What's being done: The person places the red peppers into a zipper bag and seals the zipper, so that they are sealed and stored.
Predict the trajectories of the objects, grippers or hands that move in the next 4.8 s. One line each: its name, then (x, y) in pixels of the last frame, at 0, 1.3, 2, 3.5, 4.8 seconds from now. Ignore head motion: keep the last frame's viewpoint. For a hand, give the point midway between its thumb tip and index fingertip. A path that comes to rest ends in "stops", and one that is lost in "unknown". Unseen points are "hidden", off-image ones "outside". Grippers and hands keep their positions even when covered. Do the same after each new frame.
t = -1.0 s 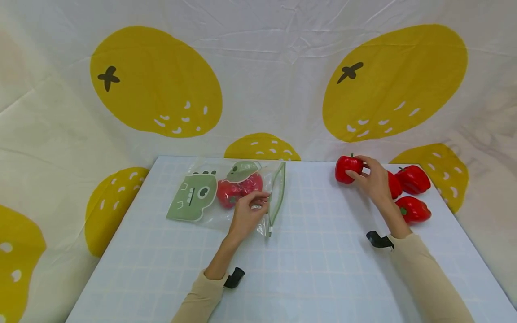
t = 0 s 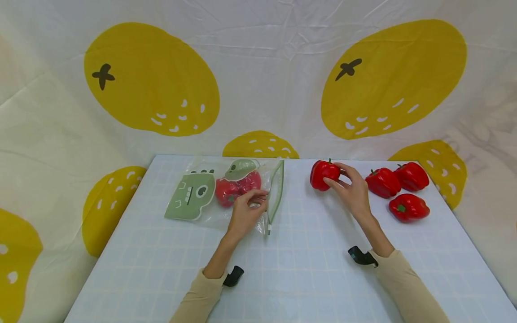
red bell pepper: (325, 175) (286, 185) (275, 186) (259, 185) (247, 184)
right hand: (332, 171) (293, 181) (280, 182) (270, 185) (264, 183)

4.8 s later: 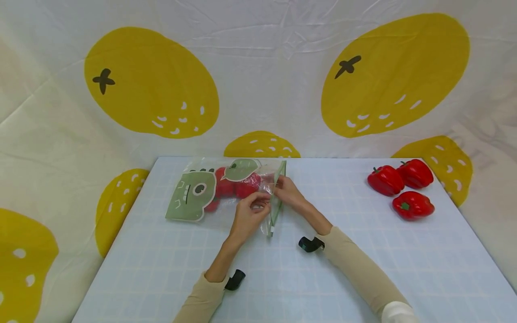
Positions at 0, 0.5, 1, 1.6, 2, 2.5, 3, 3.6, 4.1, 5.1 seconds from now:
red bell pepper: (386, 180) (386, 180) (386, 180) (386, 180) (386, 180) (386, 180) (386, 180) (384, 180) (382, 181) (368, 176)
right hand: (266, 183) (275, 182) (290, 179) (311, 174) (329, 170) (349, 167) (367, 165) (380, 169) (382, 174) (377, 167)

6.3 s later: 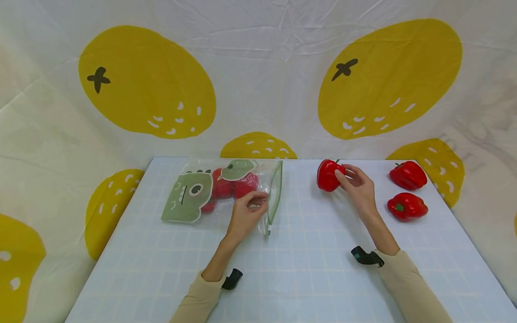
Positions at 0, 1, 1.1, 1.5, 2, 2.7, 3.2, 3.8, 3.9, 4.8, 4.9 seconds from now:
red bell pepper: (245, 185) (245, 185) (245, 185) (245, 185) (245, 185) (245, 185) (241, 185) (237, 183) (236, 182) (229, 181) (229, 181)
red bell pepper: (330, 175) (301, 177) (298, 178) (286, 181) (276, 185) (267, 186) (262, 185) (258, 184) (257, 184) (250, 186) (249, 187)
right hand: (343, 168) (312, 171) (309, 172) (296, 175) (283, 178) (276, 180) (273, 182) (271, 185) (270, 185) (266, 187) (265, 187)

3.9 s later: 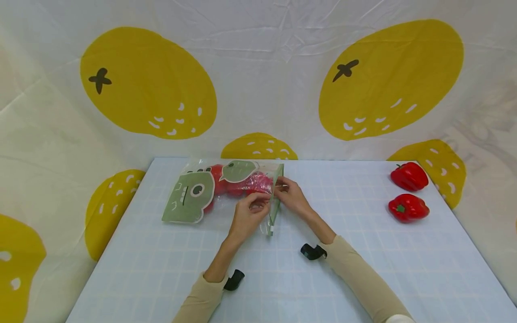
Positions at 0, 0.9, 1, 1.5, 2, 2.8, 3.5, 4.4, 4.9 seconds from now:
red bell pepper: (237, 183) (230, 182) (230, 182) (226, 180) stops
red bell pepper: (258, 185) (251, 187) (250, 187) (244, 188) stops
right hand: (271, 186) (267, 187) (266, 188) (264, 191) (268, 187) (289, 187) (313, 184) (347, 179) (370, 178)

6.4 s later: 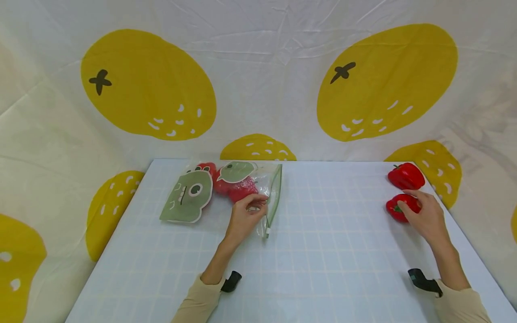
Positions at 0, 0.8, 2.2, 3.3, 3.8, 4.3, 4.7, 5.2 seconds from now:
red bell pepper: (405, 207) (406, 207) (402, 201) (364, 187) (346, 187) (329, 188) (315, 187) (296, 186)
right hand: (406, 199) (410, 204) (410, 195) (377, 181) (359, 180) (340, 181) (324, 179) (306, 179)

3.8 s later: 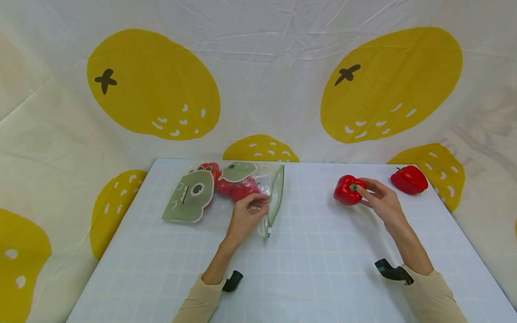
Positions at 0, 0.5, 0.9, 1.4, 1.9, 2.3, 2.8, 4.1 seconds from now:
red bell pepper: (245, 189) (245, 189) (245, 189) (245, 189) (245, 189) (245, 189) (245, 189) (239, 198)
red bell pepper: (349, 189) (332, 190) (317, 188) (299, 187) (287, 186) (280, 186) (274, 187) (264, 185)
right hand: (361, 182) (342, 183) (326, 181) (308, 181) (295, 181) (287, 180) (282, 181) (276, 184)

